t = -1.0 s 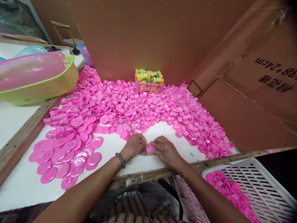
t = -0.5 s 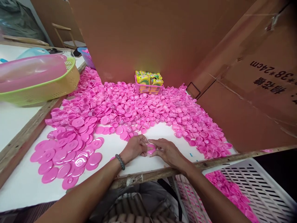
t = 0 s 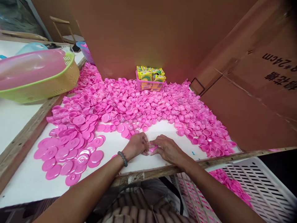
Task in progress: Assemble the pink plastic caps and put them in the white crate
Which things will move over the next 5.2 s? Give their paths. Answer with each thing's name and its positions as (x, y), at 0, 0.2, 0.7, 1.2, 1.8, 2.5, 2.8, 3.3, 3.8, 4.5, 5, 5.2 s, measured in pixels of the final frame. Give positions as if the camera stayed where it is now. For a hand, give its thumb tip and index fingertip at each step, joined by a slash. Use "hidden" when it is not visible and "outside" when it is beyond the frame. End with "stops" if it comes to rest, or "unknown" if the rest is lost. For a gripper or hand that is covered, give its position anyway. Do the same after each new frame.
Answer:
pink plastic disc cap: hidden hidden hidden hidden hidden (149, 138) (149, 138) (163, 141) (159, 143) stops
small pink plastic cup: hidden hidden hidden hidden hidden hidden (160, 132) (167, 135) (172, 144) (159, 144) hidden hidden
left hand: (155, 146)/(148, 142) (155, 146)/(148, 143) (156, 148)/(150, 147) (139, 133)/(137, 131) (87, 164)/(78, 143) (133, 139)/(134, 136) (153, 144)/(151, 146) (161, 146)/(163, 144) (161, 146)/(161, 136) (158, 146)/(160, 134) (159, 146)/(160, 137) (159, 143)/(158, 142)
right hand: (153, 149)/(152, 149) (151, 153)/(152, 146) (152, 150)/(151, 148) (201, 160)/(201, 156) (152, 147)/(149, 141) (152, 131)/(146, 131) (163, 130)/(160, 131) (166, 135)/(163, 134) (173, 145)/(171, 140) (164, 148)/(158, 148) (163, 145)/(158, 147) (165, 140)/(159, 138)

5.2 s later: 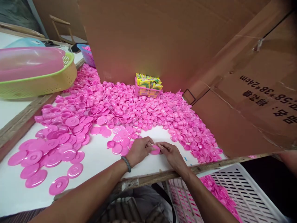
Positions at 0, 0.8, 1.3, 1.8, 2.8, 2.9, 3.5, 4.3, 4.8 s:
pink plastic disc cap: hidden (139, 160) (139, 160) (139, 160) (138, 157) (140, 158) (154, 153) stops
small pink plastic cup: hidden hidden hidden hidden hidden hidden (169, 139) (155, 149) (155, 151)
left hand: (155, 148)/(154, 147) (159, 148)/(153, 147) (156, 152)/(152, 146) (158, 152)/(153, 147) (136, 156)/(136, 153) (137, 157)/(139, 154) (153, 155)/(156, 147) (155, 153)/(155, 142) (151, 154)/(154, 144)
right hand: (160, 146)/(155, 144) (154, 154)/(158, 153) (158, 154)/(153, 153) (157, 157)/(154, 154) unknown

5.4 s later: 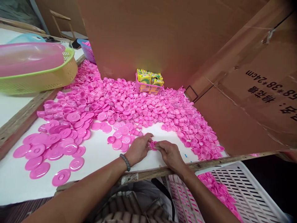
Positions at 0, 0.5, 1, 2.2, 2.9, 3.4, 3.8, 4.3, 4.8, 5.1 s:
pink plastic disc cap: (152, 146) (153, 151) (153, 150) (153, 153) (154, 153) (154, 154) (215, 173) hidden hidden hidden
pink plastic disc cap: (148, 136) (148, 136) (148, 136) (148, 136) (148, 136) (148, 136) (148, 136) (149, 139) (150, 142) (149, 143)
small pink plastic cup: hidden hidden hidden hidden hidden hidden hidden (166, 127) (159, 138) (151, 142)
left hand: (151, 148)/(154, 139) (155, 148)/(151, 145) (156, 148)/(151, 146) (156, 152)/(149, 146) (154, 153)/(150, 147) (154, 152)/(151, 148) (150, 142)/(149, 142) (147, 137)/(149, 136) (152, 146)/(152, 135) (151, 145)/(151, 135)
right hand: (158, 147)/(155, 149) (155, 153)/(151, 146) (155, 153)/(151, 145) (154, 155)/(156, 156) (153, 157)/(152, 151) (153, 157)/(154, 155) (205, 170)/(207, 165) (168, 130)/(166, 129) (161, 138)/(158, 140) (154, 143)/(151, 147)

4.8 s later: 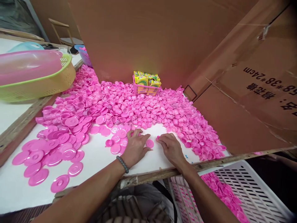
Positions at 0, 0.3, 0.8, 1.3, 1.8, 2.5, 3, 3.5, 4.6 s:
pink plastic disc cap: (149, 144) (148, 144) (148, 144) (148, 144) (153, 150) (153, 149) (152, 153) (152, 152) hidden
small pink plastic cup: (158, 139) (151, 143) hidden hidden hidden hidden hidden hidden hidden
left hand: (152, 147)/(151, 137) (150, 147)/(150, 137) (145, 143)/(149, 135) (147, 145)/(150, 134) (154, 147)/(152, 146) (155, 149)/(149, 147) (154, 151)/(148, 146) (155, 154)/(149, 148) (136, 132)/(132, 129)
right hand: (160, 139)/(157, 141) (154, 145)/(151, 148) (153, 146)/(148, 148) (153, 146)/(150, 150) (157, 152)/(153, 144) (153, 153)/(155, 152) (154, 154)/(151, 154) (152, 155)/(153, 153) (197, 167)/(197, 167)

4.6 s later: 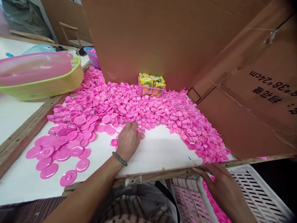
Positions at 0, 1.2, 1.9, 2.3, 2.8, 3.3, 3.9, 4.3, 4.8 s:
left hand: (140, 132)/(137, 128) (150, 155)/(154, 142) (148, 153)/(154, 142) (153, 149)/(151, 147) (154, 149)/(150, 146) (153, 151)/(150, 145) (153, 154)/(150, 148) (155, 156)/(151, 149) (141, 142)/(139, 145)
right hand: (201, 169)/(201, 170) (160, 153)/(156, 155) (154, 155)/(152, 157) (155, 150)/(151, 145) (153, 151)/(153, 152) (154, 155)/(149, 151) (154, 156)/(153, 154) (151, 158)/(153, 154) (203, 177)/(205, 173)

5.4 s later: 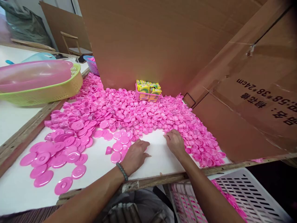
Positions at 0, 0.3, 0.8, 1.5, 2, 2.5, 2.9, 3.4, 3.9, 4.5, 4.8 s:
pink plastic disc cap: hidden (145, 147) (144, 147) (147, 154) (148, 153) (150, 154) (150, 156) (150, 155) (196, 171) hidden hidden
small pink plastic cup: (166, 134) (155, 144) (146, 147) hidden hidden hidden hidden hidden hidden hidden hidden
pink plastic disc cap: hidden hidden hidden (138, 163) (138, 163) (138, 163) (138, 163) (138, 163) (138, 163) (146, 154) (148, 154)
small pink plastic cup: hidden hidden hidden hidden hidden hidden hidden hidden hidden (172, 134) (163, 142)
left hand: (148, 155)/(149, 148) (145, 151)/(145, 143) (143, 149)/(146, 141) (148, 149)/(145, 148) (148, 149)/(144, 148) (151, 153)/(149, 151) (152, 152)/(146, 148) (151, 156)/(145, 152) (142, 160)/(139, 154) (147, 150)/(145, 146) (147, 157)/(146, 152)
right hand: (166, 135)/(166, 138) (158, 144)/(156, 147) (150, 150)/(147, 154) (150, 152)/(148, 146) (149, 154)/(148, 152) (149, 158)/(152, 153) (147, 161)/(149, 155) (147, 159)/(150, 154) (191, 173)/(194, 168) (173, 135)/(173, 136) (165, 143)/(164, 146)

